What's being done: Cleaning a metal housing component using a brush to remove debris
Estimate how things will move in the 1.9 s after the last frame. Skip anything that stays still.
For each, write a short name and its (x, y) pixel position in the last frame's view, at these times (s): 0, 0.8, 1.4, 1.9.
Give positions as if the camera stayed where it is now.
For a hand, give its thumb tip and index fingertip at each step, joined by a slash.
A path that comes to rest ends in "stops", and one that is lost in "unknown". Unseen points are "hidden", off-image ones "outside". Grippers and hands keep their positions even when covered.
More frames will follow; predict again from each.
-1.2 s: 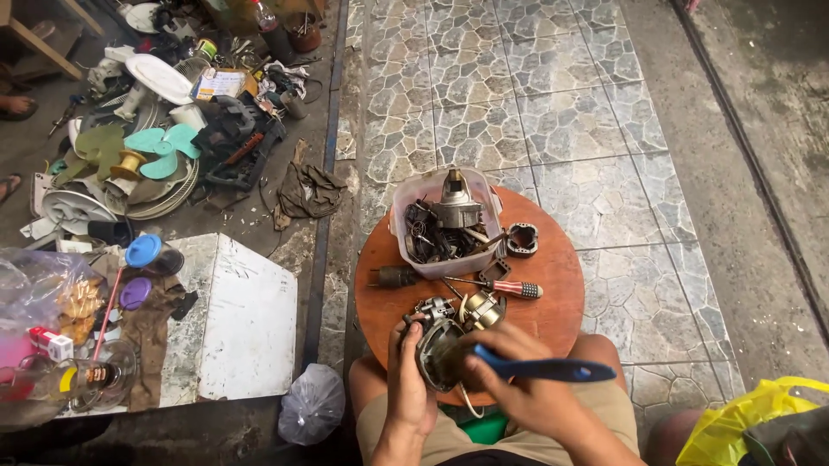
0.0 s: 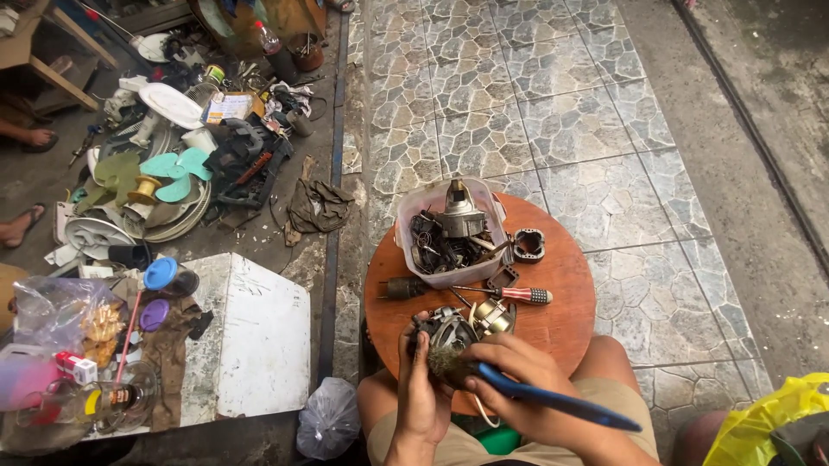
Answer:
blue-handled paintbrush: (531, 392) (568, 364) (573, 357) (562, 360)
left hand: (421, 339)/(426, 317) (447, 356)/(427, 313) (441, 351)/(432, 321) (440, 357)/(436, 325)
right hand: (474, 370)/(468, 350) (500, 346)/(497, 326) (503, 341)/(499, 319) (498, 348)/(493, 329)

